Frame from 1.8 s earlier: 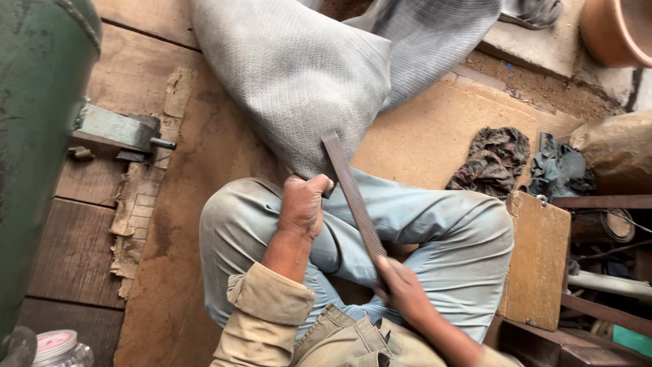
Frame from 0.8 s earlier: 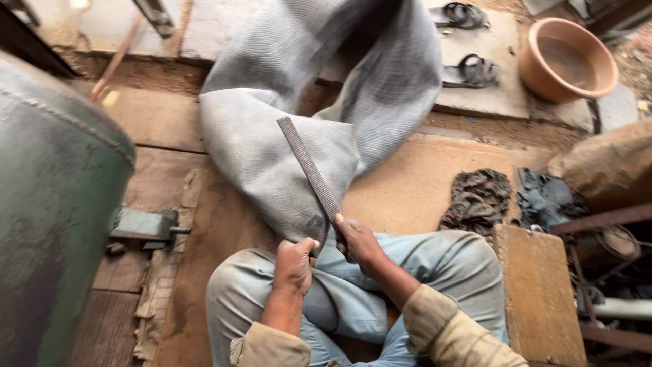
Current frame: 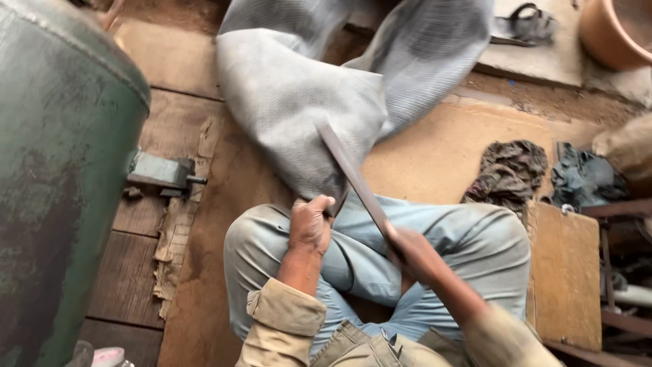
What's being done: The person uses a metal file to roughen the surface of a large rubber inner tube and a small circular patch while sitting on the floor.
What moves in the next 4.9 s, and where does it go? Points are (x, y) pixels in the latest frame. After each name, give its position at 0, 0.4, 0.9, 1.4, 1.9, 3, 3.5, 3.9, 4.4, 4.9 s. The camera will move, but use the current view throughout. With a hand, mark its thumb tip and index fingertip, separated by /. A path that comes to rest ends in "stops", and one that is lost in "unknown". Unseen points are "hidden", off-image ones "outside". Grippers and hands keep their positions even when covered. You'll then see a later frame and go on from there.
long flat metal file: (358, 183) (316, 139) (341, 200) (357, 216) (334, 144) (322, 139) (354, 209) (342, 151) (312, 124) (360, 191)
large gray rubber inner tube: (331, 87) (322, 91) (313, 87) (320, 92) (316, 92) (319, 95) (319, 89) (312, 87) (319, 89) (313, 93)
left hand: (330, 197)/(325, 193) (325, 198)/(326, 189) (325, 200)/(323, 189) (322, 201)/(318, 193) (323, 202)/(321, 197) (327, 200)/(326, 198) (329, 199)/(328, 195) (323, 200)/(321, 190) (323, 197)/(321, 187) (322, 200)/(316, 180)
right hand: (386, 245)/(378, 232) (346, 190)/(346, 212) (370, 249)/(373, 273) (393, 265)/(398, 287) (367, 198)/(371, 224) (353, 196)/(350, 214) (383, 258)/(381, 281) (372, 204)/(376, 230) (345, 183)/(346, 207) (385, 243)/(380, 240)

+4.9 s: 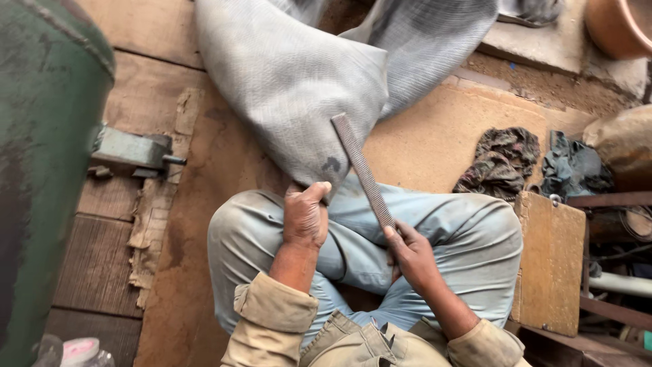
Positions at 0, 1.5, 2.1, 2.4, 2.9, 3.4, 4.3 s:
long flat metal file: (365, 176) (342, 148) (342, 115) (350, 192) (402, 156) (394, 154) (380, 149)
large gray rubber inner tube: (321, 66) (315, 67) (320, 67) (314, 68) (339, 68) (336, 70) (335, 88)
left hand: (326, 185)/(319, 163) (321, 186)/(316, 169) (329, 187)/(326, 174) (329, 188)/(327, 174) (310, 159)/(319, 147) (316, 161)/(334, 164) (327, 169)/(336, 163)
right hand: (389, 232)/(383, 228) (376, 208)/(376, 188) (369, 181)/(370, 163) (378, 245)/(377, 221) (399, 200)/(391, 210) (344, 205)/(340, 211) (400, 203)/(391, 201)

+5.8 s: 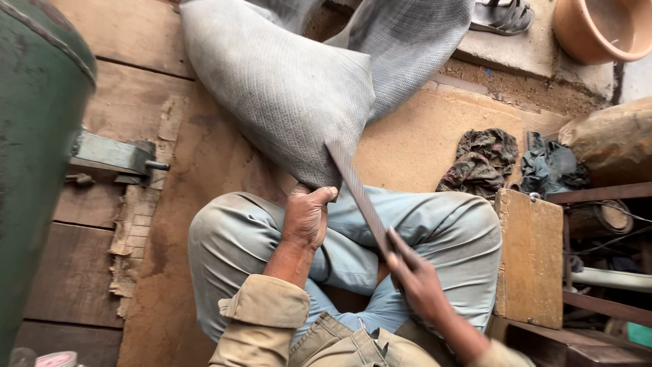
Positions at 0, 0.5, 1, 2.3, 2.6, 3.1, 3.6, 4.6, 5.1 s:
long flat metal file: (362, 200) (336, 113) (322, 103) (339, 96) (358, 204) (357, 177) (351, 114) (341, 166) (362, 200)
large gray rubber inner tube: (306, 71) (305, 71) (302, 69) (307, 71) (302, 70) (309, 62) (322, 59) (314, 59) (311, 61)
right hand: (388, 257)/(389, 230) (358, 178)/(359, 157) (348, 176)/(351, 154) (361, 172)/(362, 153) (378, 251)/(379, 227) (380, 225)/(381, 203) (364, 172)/(364, 154) (362, 216)/(361, 195) (385, 245)/(383, 220)

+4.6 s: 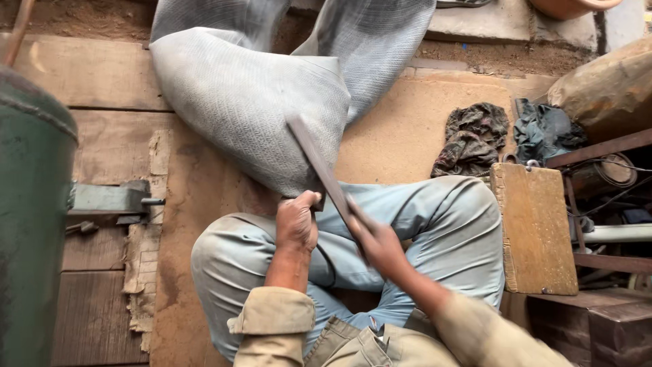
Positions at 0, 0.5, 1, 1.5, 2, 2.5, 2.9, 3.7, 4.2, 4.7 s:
long flat metal file: (325, 175) (349, 206) (332, 162) (295, 106) (293, 134) (321, 183) (332, 160) (346, 207) (341, 173) (312, 112)
large gray rubber inner tube: (280, 76) (277, 79) (269, 84) (269, 87) (276, 82) (274, 76) (281, 82) (272, 81) (273, 88) (273, 91)
right hand: (352, 221)/(350, 200) (378, 247)/(373, 223) (364, 210)/(361, 191) (329, 169)/(328, 152) (328, 189)/(328, 169) (354, 231)/(352, 209) (364, 208)/(360, 189) (371, 251)/(369, 226) (369, 223)/(367, 201) (341, 179)/(340, 159)

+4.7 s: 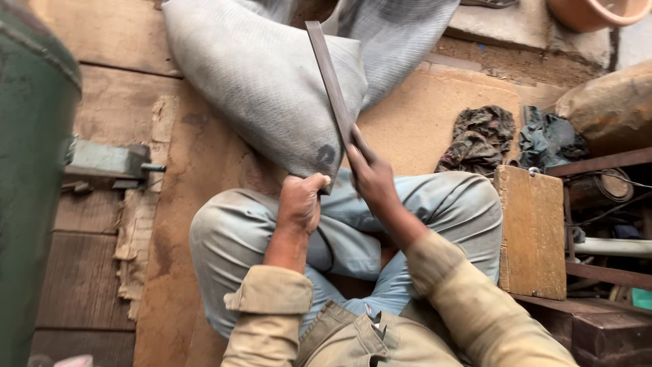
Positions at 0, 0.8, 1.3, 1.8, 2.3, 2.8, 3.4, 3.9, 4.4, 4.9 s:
long flat metal file: (332, 87) (359, 162) (333, 83) (315, 91) (330, 160) (352, 190) (350, 195) (322, 119) (285, 89) (306, 154)
left hand: (327, 176)/(327, 169) (329, 176)/(326, 170) (330, 174)/(328, 165) (328, 175)/(327, 165) (321, 173)/(317, 159) (323, 175)/(319, 160) (313, 181)/(307, 159) (312, 178)/(305, 160) stops
right hand: (353, 159)/(354, 139) (380, 217)/(379, 195) (356, 157)/(358, 137) (343, 158)/(343, 140) (359, 214)/(358, 191) (378, 237)/(377, 211) (384, 246)/(381, 221) (360, 182)/(358, 163) (325, 163)/(326, 139) (345, 214)/(344, 189)

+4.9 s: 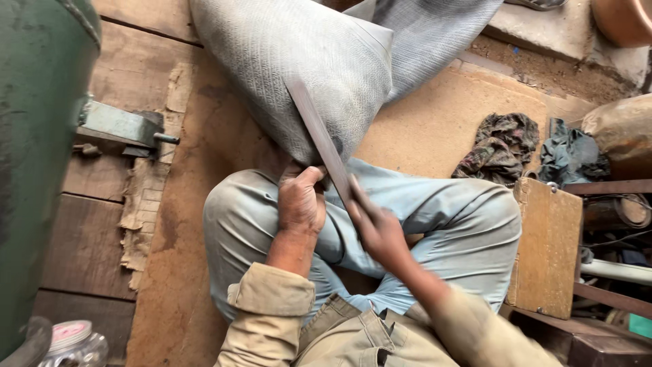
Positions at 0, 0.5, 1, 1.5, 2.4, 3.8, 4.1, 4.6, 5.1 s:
long flat metal file: (322, 141) (354, 189) (349, 133) (304, 63) (378, 165) (368, 130) (372, 121) (370, 122) (399, 109)
large gray rubber inner tube: (321, 51) (324, 40) (327, 42) (328, 40) (378, 22) (331, 58) (334, 55) (332, 57) (347, 43)
left hand: (324, 166)/(319, 145) (320, 170)/(313, 142) (322, 166)/(318, 143) (323, 166)/(320, 143) (282, 58)/(293, 47) (307, 140)/(319, 133) (307, 136)/(319, 130) (310, 133)/(326, 133) (314, 141)/(324, 134)
right hand: (357, 209)/(358, 183) (384, 236)/(383, 209) (383, 196)/(381, 172) (342, 142)/(346, 115) (386, 218)/(385, 210) (393, 180)/(386, 187) (396, 173)/(390, 171) (393, 172)/(387, 167) (419, 177)/(409, 161)

